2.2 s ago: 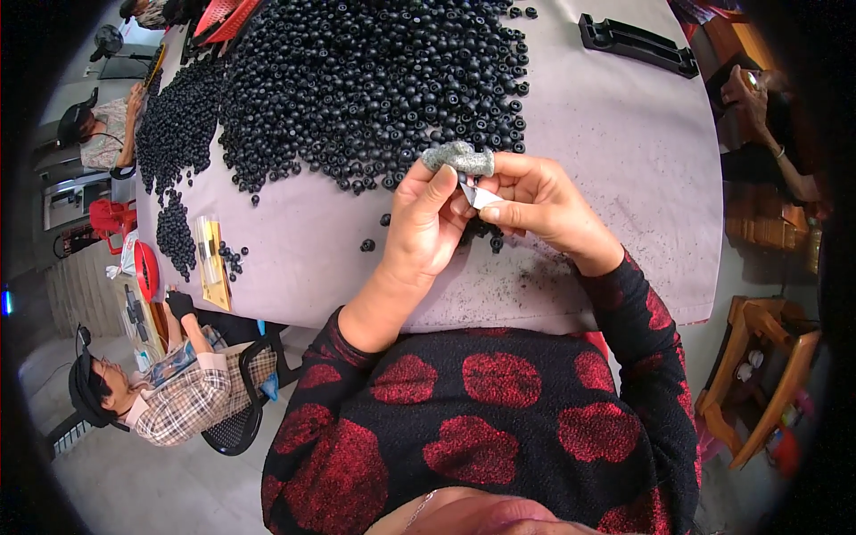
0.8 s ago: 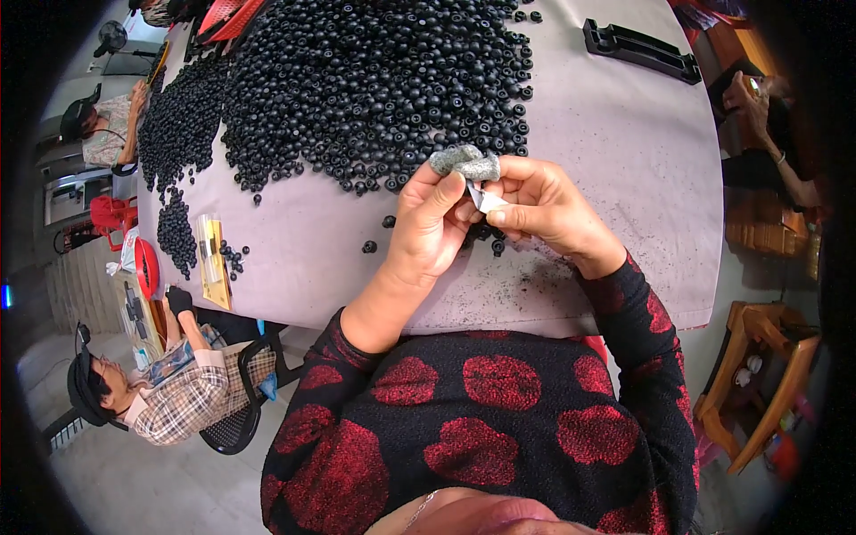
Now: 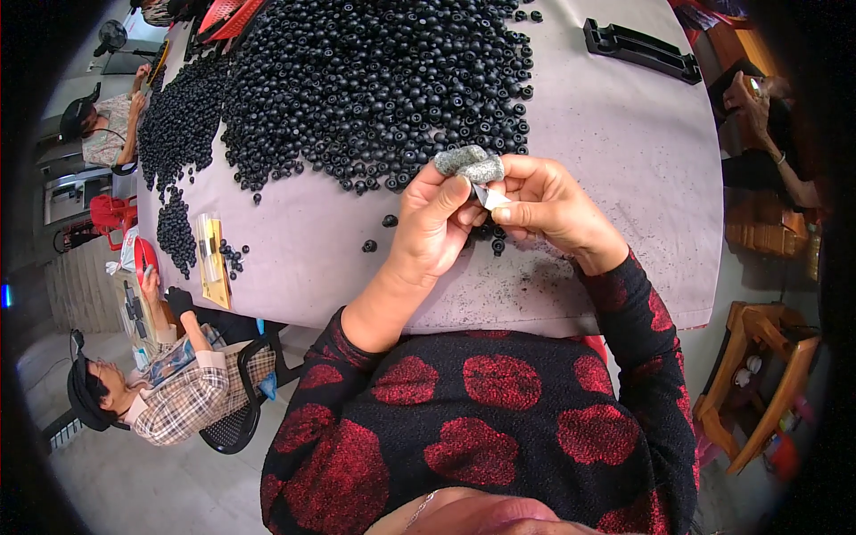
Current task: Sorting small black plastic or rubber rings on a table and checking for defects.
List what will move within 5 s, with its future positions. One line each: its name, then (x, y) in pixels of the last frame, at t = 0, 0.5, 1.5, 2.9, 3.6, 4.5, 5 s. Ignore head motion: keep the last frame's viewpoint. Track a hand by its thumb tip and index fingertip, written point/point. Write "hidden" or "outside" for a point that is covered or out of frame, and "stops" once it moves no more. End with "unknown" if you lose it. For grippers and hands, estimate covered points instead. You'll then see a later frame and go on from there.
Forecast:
small blade with white wrapped handle: (492, 198) (497, 172) (482, 198) (479, 211) (479, 211) (493, 183) (488, 186)
small black ring: (389, 221) (389, 221) (408, 213) (457, 197) (457, 200) hidden hidden
left hand: (458, 176)/(474, 160) (353, 224)/(345, 208) (412, 220)/(409, 203) (442, 193)/(457, 168) (443, 195)/(457, 172) (358, 193)/(352, 187) (376, 205)/(374, 187)
right hand: (493, 212)/(471, 185) (499, 187)/(479, 155) (486, 210)/(463, 174) (481, 222)/(458, 204) (483, 223)/(454, 198) (492, 195)/(471, 168) (486, 199)/(468, 177)

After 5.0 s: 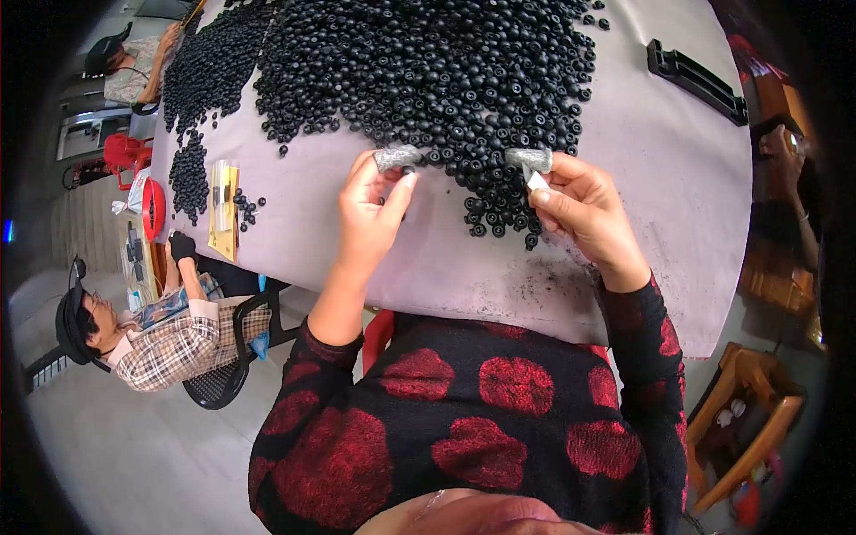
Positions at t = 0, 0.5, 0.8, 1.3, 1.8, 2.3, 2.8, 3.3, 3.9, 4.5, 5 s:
small blade with white wrapped handle: (535, 179) (519, 204) (517, 209) (518, 210) (526, 204) (520, 206) (523, 196) (523, 196) (520, 195) (519, 213) (516, 214)
small black ring: (408, 170) (484, 180) (492, 188) (495, 192) (501, 196) (499, 198) hidden hidden hidden hidden hidden
left hand: (412, 177)/(413, 157) (469, 169)/(484, 153) (482, 178)/(497, 155) (488, 184)/(499, 150) (492, 188)/(505, 151) (493, 192)/(503, 153) (389, 204)/(389, 196) (423, 171)/(416, 157) (406, 172)/(404, 165) (475, 182)/(489, 157) (480, 186)/(497, 164)
right hand: (532, 192)/(516, 166) (524, 214)/(501, 179) (521, 225)/(497, 192) (521, 225)/(497, 195) (526, 213)/(506, 202) (522, 223)/(502, 199) (523, 211)/(504, 189) (524, 210)/(503, 185) (521, 209)/(501, 185) (521, 228)/(497, 193) (520, 229)/(497, 196)

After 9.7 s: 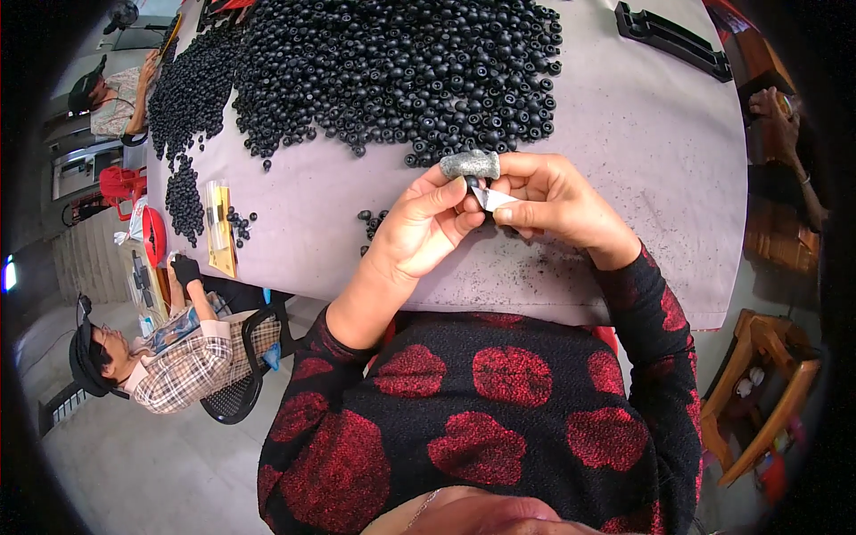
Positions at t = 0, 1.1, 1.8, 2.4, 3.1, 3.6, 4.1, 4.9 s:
small blade with white wrapped handle: (494, 199) (499, 188) (496, 183) (498, 181) (493, 194) (491, 193) (497, 183) (495, 182)
small black ring: hidden hidden hidden (368, 159) (466, 173) (469, 176) (477, 182) hidden
left hand: (454, 178)/(469, 163) (457, 177)/(473, 157) (373, 205)/(373, 198) (375, 163)/(364, 154) (447, 168)/(458, 154) (455, 172)/(464, 156) (462, 177)/(470, 152) (366, 181)/(365, 176)
right hand: (496, 213)/(469, 181) (502, 198)/(478, 185) (498, 198)/(474, 179) (501, 193)/(478, 173) (493, 209)/(469, 181) (494, 205)/(470, 184) (499, 192)/(481, 192) (497, 197)/(475, 177)

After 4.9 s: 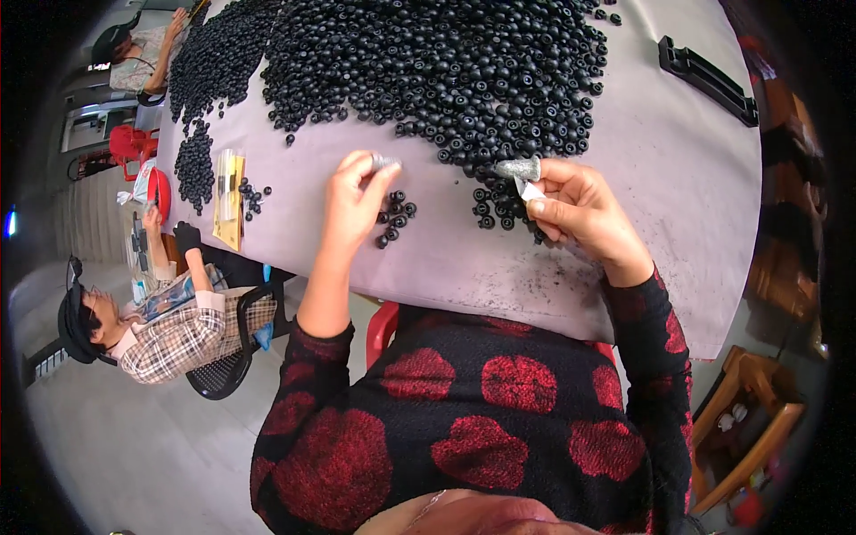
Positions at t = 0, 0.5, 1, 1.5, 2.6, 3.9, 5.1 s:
small blade with white wrapped handle: (528, 190) (529, 188) (529, 186) (530, 194) (524, 209) (535, 190) (528, 186)
small black ring: hidden hidden hidden (449, 162) (500, 191) hidden hidden
left hand: (393, 170)/(392, 164) (406, 138)/(397, 126) (410, 147)/(400, 139) (442, 168)/(453, 149) (488, 187)/(501, 167) (407, 161)/(401, 151) (408, 168)/(408, 156)
right hand: (529, 205)/(509, 182) (530, 203)/(509, 182) (529, 201)/(508, 181) (528, 206)/(508, 183) (527, 224)/(502, 194) (532, 204)/(511, 180) (527, 201)/(502, 174)

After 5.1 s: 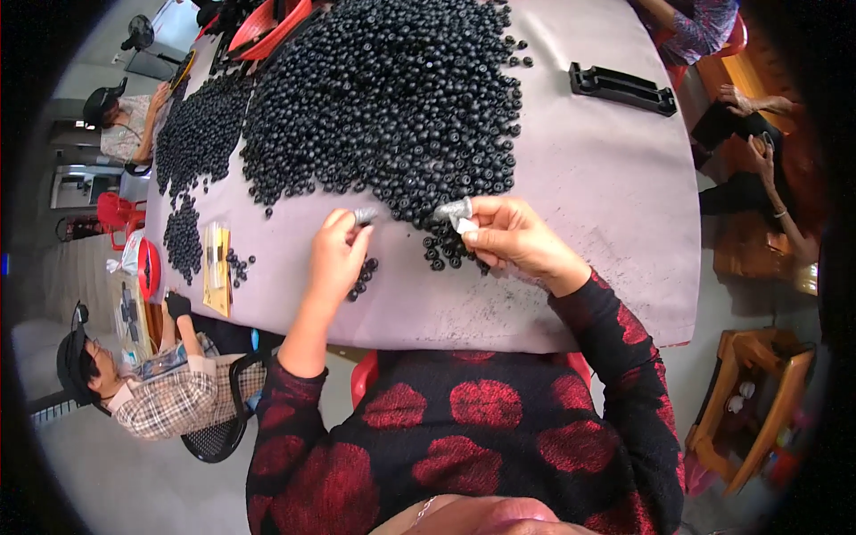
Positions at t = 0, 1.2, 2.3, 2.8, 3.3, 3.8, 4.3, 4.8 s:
small black ring: hidden hidden hidden hidden hidden hidden (375, 210) (436, 211)
left hand: (370, 228)/(369, 218) (432, 222)/(444, 208) (431, 221)/(445, 206) (350, 242)/(350, 232) (375, 201)/(373, 188) (378, 205)/(372, 197) (380, 214)/(376, 209) (417, 205)/(428, 201)
right hand: (465, 237)/(443, 219) (464, 247)/(440, 225) (466, 243)/(444, 224) (467, 227)/(457, 220) (468, 220)/(451, 205) (469, 220)/(454, 207) (470, 222)/(454, 207) (460, 239)/(440, 207)

